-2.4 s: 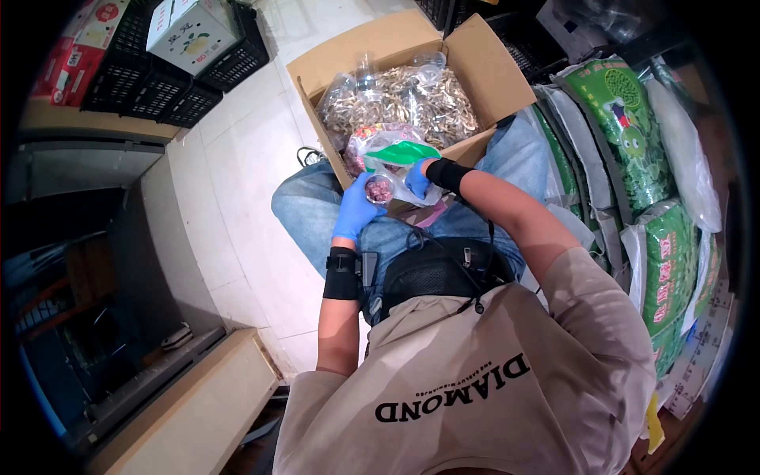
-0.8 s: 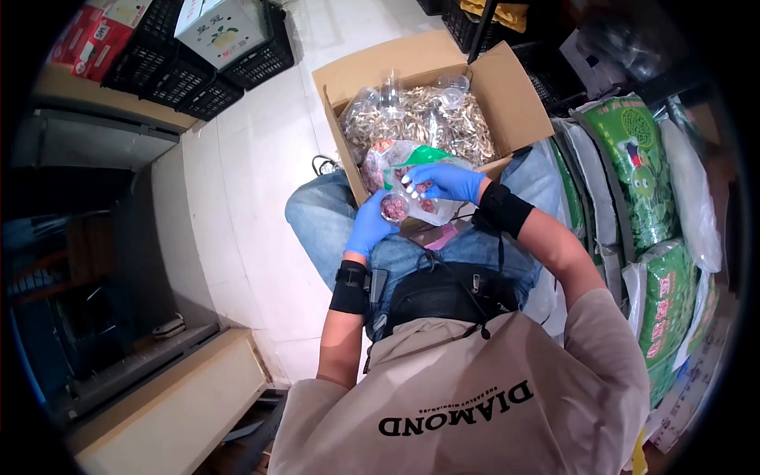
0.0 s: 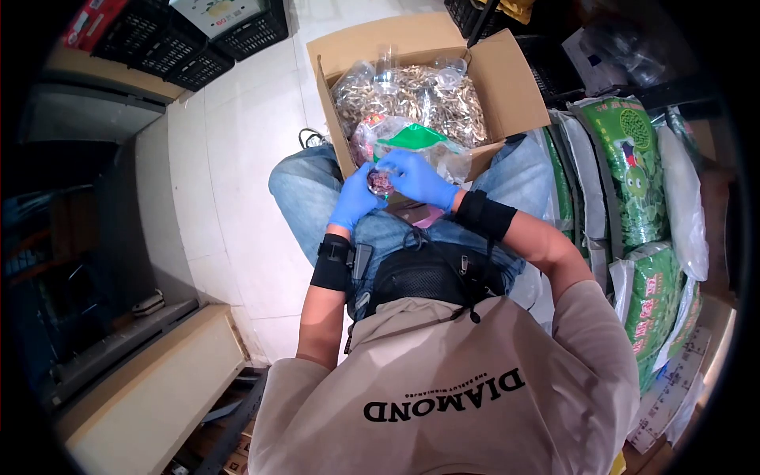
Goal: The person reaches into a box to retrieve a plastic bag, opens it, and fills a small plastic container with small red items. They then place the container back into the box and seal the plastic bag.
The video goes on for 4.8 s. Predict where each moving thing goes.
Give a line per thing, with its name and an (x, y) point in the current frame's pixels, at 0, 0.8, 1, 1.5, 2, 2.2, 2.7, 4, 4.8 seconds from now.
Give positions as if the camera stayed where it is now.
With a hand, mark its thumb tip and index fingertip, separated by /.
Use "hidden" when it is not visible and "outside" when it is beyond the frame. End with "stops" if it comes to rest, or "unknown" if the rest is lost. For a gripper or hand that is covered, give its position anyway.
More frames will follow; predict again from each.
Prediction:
small clear plastic container: (380, 182) (383, 184) (388, 185) (384, 192) (381, 206) (388, 204) (395, 188) (384, 178) (384, 178)
left hand: (390, 200)/(379, 166) (390, 199)/(383, 168) (394, 200)/(389, 168) (390, 203)/(388, 172) (395, 214)/(386, 177) (399, 210)/(393, 171) (391, 198)/(400, 159) (385, 199)/(379, 153) (387, 197)/(387, 154)
right hand: (392, 172)/(382, 162) (401, 161)/(390, 147) (398, 163)/(387, 140) (395, 161)/(394, 155) (389, 148)/(388, 139) (394, 158)/(392, 149) (392, 161)/(390, 156) (402, 157)/(398, 159) (391, 179)/(377, 164)

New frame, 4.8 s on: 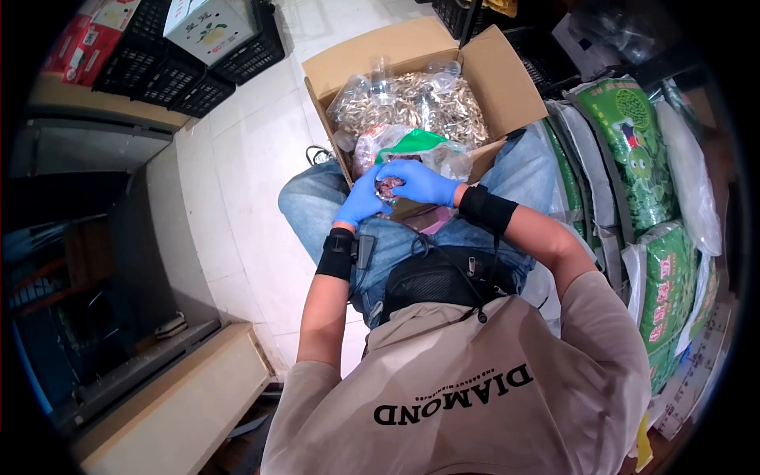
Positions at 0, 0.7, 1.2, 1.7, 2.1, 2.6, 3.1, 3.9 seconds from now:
right hand: (394, 188)/(379, 175) (389, 192)/(372, 173) (398, 181)/(386, 171) (391, 183)/(381, 176) (389, 175)/(381, 170) (404, 165)/(397, 159) (390, 160)/(391, 158) (389, 161)/(387, 158)

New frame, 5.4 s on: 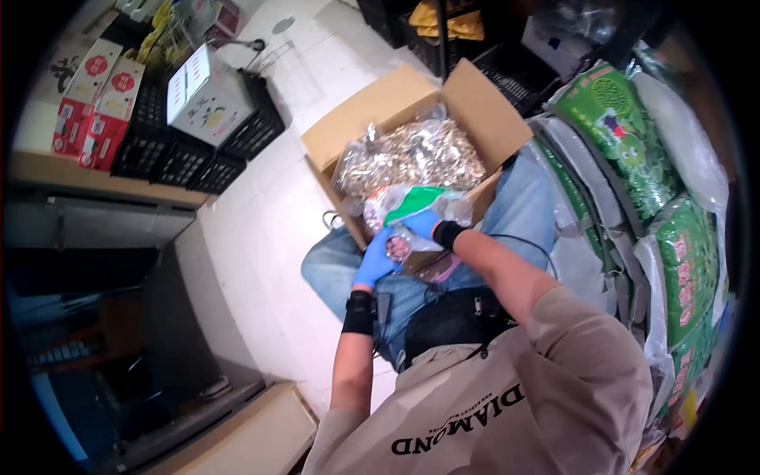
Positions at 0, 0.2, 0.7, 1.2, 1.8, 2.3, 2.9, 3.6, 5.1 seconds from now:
right hand: (394, 216)/(393, 212) (395, 215)/(394, 213) (396, 217)/(399, 220) (398, 221)/(398, 223) (400, 223)/(395, 222) (401, 223)/(399, 221) (396, 245)/(387, 235) (417, 228)/(407, 230) (410, 219)/(399, 215)

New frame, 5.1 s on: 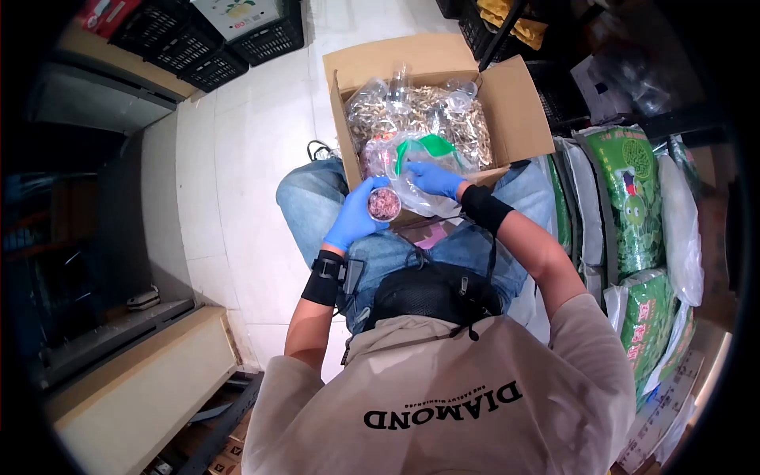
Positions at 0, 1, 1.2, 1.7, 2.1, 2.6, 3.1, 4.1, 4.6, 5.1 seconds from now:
clear plastic bag with green top: (427, 173) (434, 168) (436, 172) (433, 168) (434, 169) (431, 173) (416, 183) (407, 187) stops
right hand: (411, 175)/(401, 168) (397, 164)/(399, 157) (397, 162)/(402, 162) (396, 160)/(398, 156) (400, 161)/(404, 160) (413, 169)/(413, 168) (420, 181)/(418, 177) (392, 183)/(388, 166) (396, 192)/(387, 179) (399, 195)/(376, 185)

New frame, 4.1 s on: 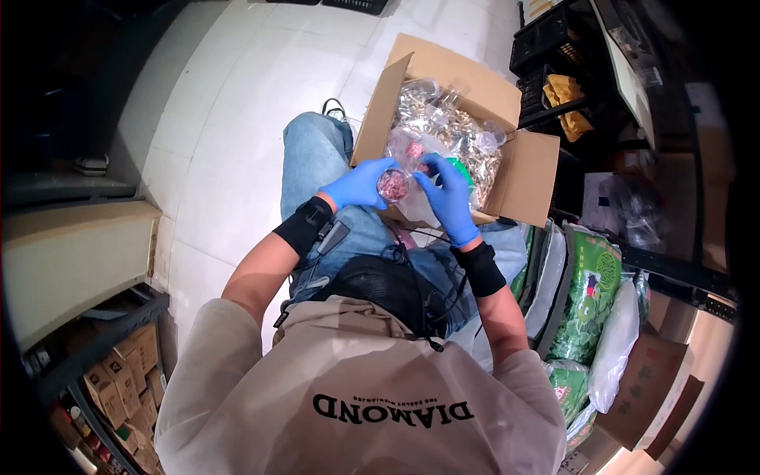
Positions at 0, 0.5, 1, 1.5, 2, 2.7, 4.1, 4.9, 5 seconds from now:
right hand: (416, 174)/(421, 158) (412, 184)/(411, 169) (411, 189)/(399, 168) (416, 193)/(401, 176) (415, 194)/(402, 173) (414, 192)/(395, 173) (412, 204)/(388, 196) (419, 188)/(417, 173) (414, 183)/(414, 168)

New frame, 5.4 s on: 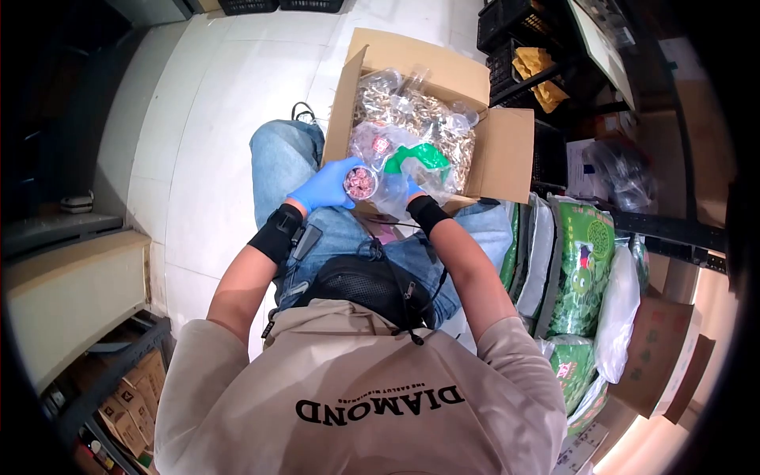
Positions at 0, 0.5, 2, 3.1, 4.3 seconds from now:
right hand: (383, 169)/(375, 171) (405, 164)/(407, 158) (379, 195)/(375, 180) (413, 182)/(415, 166) (454, 122)/(466, 112)

